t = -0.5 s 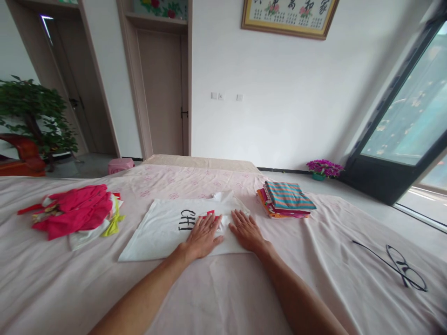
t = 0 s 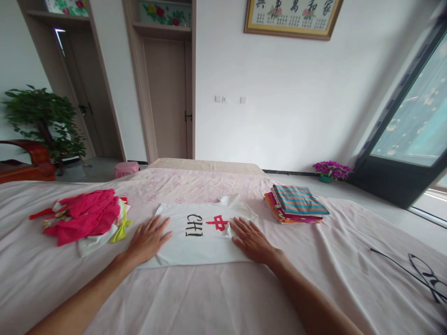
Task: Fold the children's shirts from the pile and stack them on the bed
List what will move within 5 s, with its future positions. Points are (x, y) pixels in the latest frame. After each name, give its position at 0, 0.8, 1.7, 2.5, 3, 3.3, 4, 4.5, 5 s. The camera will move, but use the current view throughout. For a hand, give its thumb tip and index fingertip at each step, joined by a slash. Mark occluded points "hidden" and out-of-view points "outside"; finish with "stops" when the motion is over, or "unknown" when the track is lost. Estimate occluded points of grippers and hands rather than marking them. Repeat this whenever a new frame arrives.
white shirt with red and black lettering: (198, 231) (204, 231) (202, 237) (206, 242) (208, 242) (208, 243) (207, 242) stops
left hand: (168, 234)/(168, 220) (163, 207)/(169, 199) (148, 228)/(151, 229) (145, 244)/(155, 244) (146, 243)/(156, 243) (141, 247)/(156, 245) (142, 250)/(154, 248) (141, 250)/(152, 245) (144, 239)/(156, 239)
right hand: (235, 239)/(231, 224) (239, 201)/(238, 194) (261, 225)/(251, 211) (270, 248)/(255, 233) (261, 216)/(258, 207) (258, 218)/(254, 209) (268, 241)/(263, 232) (237, 246)/(232, 244) (239, 221)/(234, 221)

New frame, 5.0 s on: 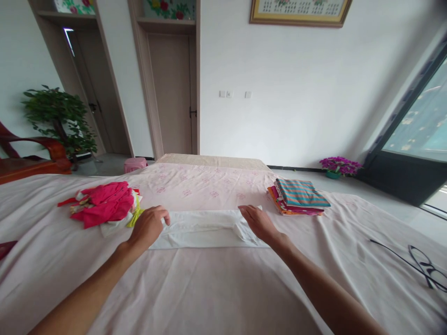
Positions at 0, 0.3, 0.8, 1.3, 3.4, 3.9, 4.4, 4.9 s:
white shirt with red and black lettering: (208, 229) (208, 229) (208, 229) (208, 229) hidden (234, 229) (226, 229) (213, 229)
left hand: (157, 224)/(168, 225) (202, 219)/(207, 211) (185, 217)/(181, 207) (191, 227)/(191, 213) unknown
right hand: (242, 211)/(237, 211) (235, 219)/(235, 209) (243, 216)/(244, 207) (227, 230)/(226, 214) (250, 221)/(250, 212) (249, 221)/(250, 213) (246, 219)/(246, 208) (226, 232)/(223, 214)

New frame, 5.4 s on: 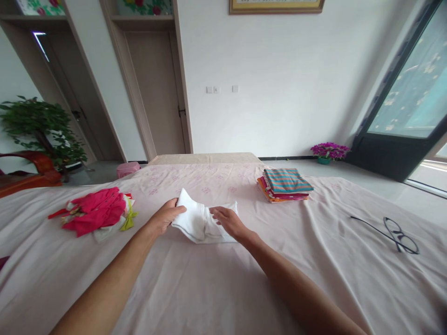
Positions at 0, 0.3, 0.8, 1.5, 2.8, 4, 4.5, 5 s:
white shirt with red and black lettering: (204, 222) (221, 223) (229, 222) (229, 227) (223, 224) hidden (288, 173) (282, 176)
left hand: (188, 209)/(189, 204) (220, 206)/(219, 197) (220, 212)/(218, 202) (224, 219)/(221, 209) (178, 231)/(178, 218) (181, 232)/(181, 219) stops
right hand: (214, 211)/(208, 212) (227, 195)/(215, 204) unknown

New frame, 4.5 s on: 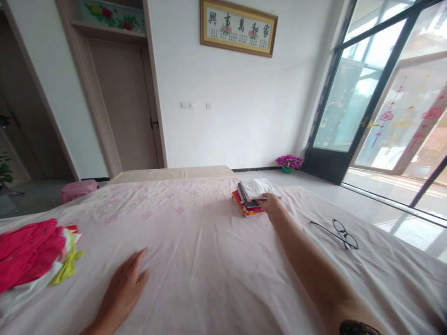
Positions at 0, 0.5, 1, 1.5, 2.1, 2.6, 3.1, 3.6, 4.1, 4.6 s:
pink dotted shirt with cartoon print: (28, 253) (28, 253) (28, 253) (28, 253) (28, 253) (9, 254) (5, 256) (118, 263) (131, 260) (152, 254)
left hand: (145, 268)/(146, 251) (145, 268)/(149, 252) (145, 268)/(151, 254) (143, 270)/(151, 253) (67, 268)/(70, 253) (17, 279)/(3, 279) (24, 267)/(24, 264) (159, 261)/(166, 248) (124, 251)/(125, 250) (129, 244)/(134, 239)
right hand: (260, 191)/(262, 188) (250, 182)/(250, 176) (243, 187)/(244, 183) (236, 188)/(237, 182) (205, 239)/(203, 230) (206, 239)/(203, 230) (206, 240)/(203, 230) (206, 240)/(202, 233) (206, 240)/(201, 234) (196, 253)/(189, 242)

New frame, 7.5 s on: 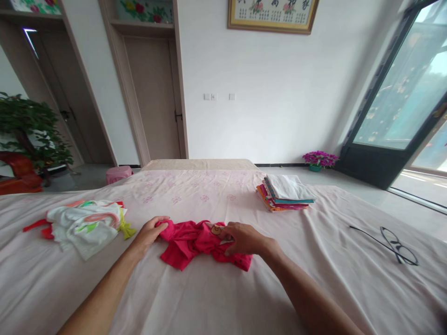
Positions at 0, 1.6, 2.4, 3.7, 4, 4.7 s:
pink dotted shirt with cartoon print: (203, 242) (222, 222) (226, 235) (230, 214) (211, 223) (210, 207)
left hand: (169, 221)/(168, 218) (172, 223)/(171, 224) (205, 234)/(210, 229) (159, 222)/(159, 216) (149, 202)/(148, 200) (150, 229)/(160, 228)
right hand: (228, 252)/(223, 242) (252, 198)/(254, 200) (225, 222)/(223, 222) (295, 184)/(296, 188) (279, 175)/(282, 178) (267, 217)/(264, 219)

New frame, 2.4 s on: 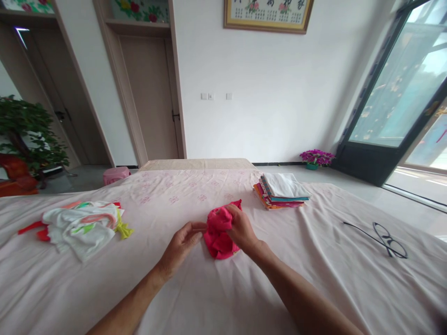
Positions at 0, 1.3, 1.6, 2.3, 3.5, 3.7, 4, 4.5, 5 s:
pink dotted shirt with cartoon print: (221, 232) (225, 211) (206, 221) (207, 205) (207, 222) stops
left hand: (201, 232)/(206, 227) (155, 222)/(156, 216) (145, 202)/(144, 200) (147, 228)/(157, 228) (125, 259)/(138, 258) (117, 259)/(127, 266) (166, 223)/(177, 224) (166, 217)/(165, 206) (171, 233)/(171, 224)
right hand: (221, 220)/(219, 220) (289, 181)/(290, 186) (273, 173)/(276, 175) (263, 214)/(260, 216) (280, 244)/(274, 249) (278, 239)/(269, 243) (235, 209)/(229, 203) (230, 201)/(232, 195) (245, 256)/(239, 246)

